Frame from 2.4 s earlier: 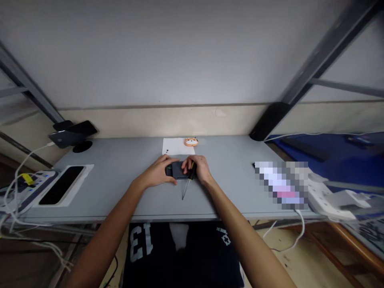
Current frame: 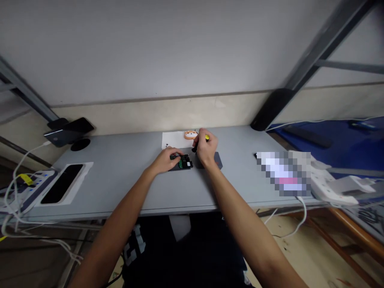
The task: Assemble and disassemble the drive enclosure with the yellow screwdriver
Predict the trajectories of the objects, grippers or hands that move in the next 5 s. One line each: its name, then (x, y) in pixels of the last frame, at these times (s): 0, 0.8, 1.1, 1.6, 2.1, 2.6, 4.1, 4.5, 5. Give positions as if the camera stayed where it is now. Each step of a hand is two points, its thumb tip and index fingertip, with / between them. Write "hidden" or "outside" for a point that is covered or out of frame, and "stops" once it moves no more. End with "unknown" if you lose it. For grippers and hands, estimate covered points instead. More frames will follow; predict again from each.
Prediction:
yellow and black screwdriver: (196, 148) (196, 147) (195, 148) (194, 148) (194, 148) (195, 148) (196, 146) (196, 145) (203, 143)
left hand: (179, 158)/(185, 156) (179, 159)/(185, 156) (180, 160)/(185, 157) (181, 161)/(185, 157) (178, 159)/(184, 156) (175, 155)/(181, 154) (180, 157)/(183, 159) (181, 157)/(182, 159) (179, 147)/(179, 149)
right hand: (201, 128)/(196, 142) (201, 128)/(196, 142) (200, 128)/(195, 143) (199, 129)/(195, 144) (200, 129)/(195, 144) (201, 129)/(196, 144) (204, 130)/(197, 140) (206, 130)/(199, 139) (215, 132)/(209, 137)

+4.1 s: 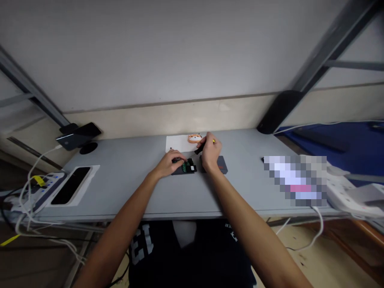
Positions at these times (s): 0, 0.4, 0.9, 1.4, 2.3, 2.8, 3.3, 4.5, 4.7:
yellow and black screwdriver: (200, 150) (199, 149) (207, 146) (205, 148) (209, 148) (208, 147) (214, 146) (207, 147) (207, 147)
green circuit board: (188, 166) (187, 165) (185, 166) (185, 166) (187, 164) (186, 163) (198, 187) (190, 182) (190, 182)
flat dark gray drive base: (183, 167) (182, 167) (181, 167) (181, 167) (183, 165) (181, 164) (182, 164) (179, 161) (179, 160)
left hand: (184, 160)/(187, 162) (184, 160)/(186, 162) (182, 151)/(182, 153) (189, 145)/(189, 145) (185, 173)/(188, 157) (189, 169)/(191, 156) (200, 194)/(203, 178) (185, 166)/(189, 167) (180, 163)/(185, 167)
right hand: (207, 133)/(201, 143) (210, 134)/(203, 142) (219, 136)/(213, 141) (217, 137)/(210, 142) (220, 136)/(214, 141) (221, 140)/(214, 143) (229, 137)/(221, 140) (223, 139)/(214, 143) (222, 138)/(214, 142)

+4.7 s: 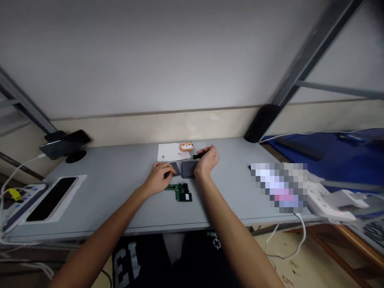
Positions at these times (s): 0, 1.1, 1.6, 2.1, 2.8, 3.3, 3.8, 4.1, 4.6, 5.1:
left hand: (171, 173)/(176, 176) (158, 167)/(163, 164) (159, 166)/(163, 165) (158, 167)/(163, 166) (158, 167)/(164, 167) (158, 167)/(164, 167) (158, 167)/(163, 167) (168, 179)/(172, 181) (180, 186)/(182, 188) (161, 168)/(164, 168)
right hand: (211, 147)/(204, 151) (203, 147)/(198, 151) (200, 147)/(196, 152) (200, 147)/(194, 153) (200, 147)/(195, 152) (203, 147)/(197, 151) (202, 147)/(196, 152) (202, 147)/(196, 152) (202, 147)/(196, 152) (206, 146)/(201, 150)

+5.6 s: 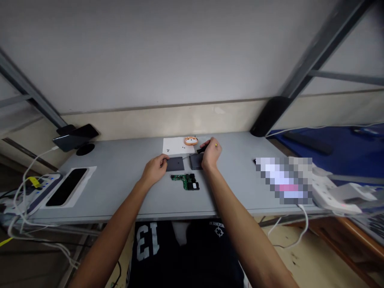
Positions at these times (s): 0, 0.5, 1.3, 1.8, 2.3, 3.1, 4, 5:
yellow and black screwdriver: (202, 150) (202, 150) (202, 150) (202, 150) (201, 150) hidden (204, 179) (192, 163)
green circuit board: (187, 182) (187, 182) (187, 182) (187, 182) (187, 182) (187, 182) (186, 181) (176, 164)

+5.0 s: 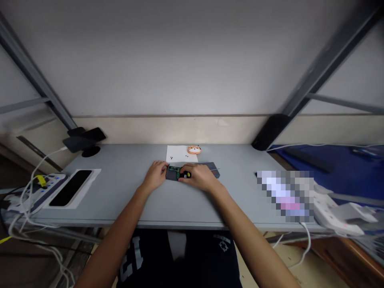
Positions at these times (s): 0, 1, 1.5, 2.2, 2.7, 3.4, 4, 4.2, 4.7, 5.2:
yellow and black screwdriver: (196, 173) (204, 153) (205, 153) (206, 153) (205, 154) (205, 153) (199, 160) (198, 159) stops
green circuit board: (179, 172) (184, 176) (183, 176) (185, 178) stops
flat dark gray drive base: (176, 174) (179, 175) (180, 177) (181, 179) stops
left hand: (166, 169)/(170, 168) (183, 175)/(188, 168) (186, 182)/(188, 169) (188, 187)/(189, 173) (188, 187)/(189, 175) (188, 187)/(189, 173) (177, 170)/(179, 168) (177, 169)/(179, 170) (176, 169)/(177, 170) (181, 174)/(181, 173)
right hand: (181, 178)/(181, 174) (216, 142)/(206, 150) (213, 143)/(206, 151) (213, 144)/(207, 152) (212, 144)/(205, 152) (212, 144)/(206, 151) (205, 146)/(200, 155) (204, 146)/(200, 156) (200, 146)/(199, 153) (199, 148)/(198, 150)

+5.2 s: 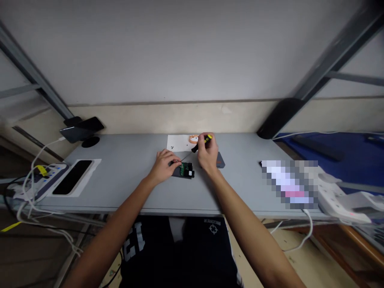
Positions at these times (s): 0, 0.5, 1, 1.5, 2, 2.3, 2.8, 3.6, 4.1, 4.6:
left hand: (181, 163)/(181, 162) (187, 179)/(190, 164) (187, 179)/(190, 166) (187, 179)/(190, 166) (171, 166)/(174, 165) (172, 165)/(175, 165) (187, 177)/(189, 167) (187, 177)/(188, 166) (187, 177)/(188, 166) (185, 172)/(187, 166)

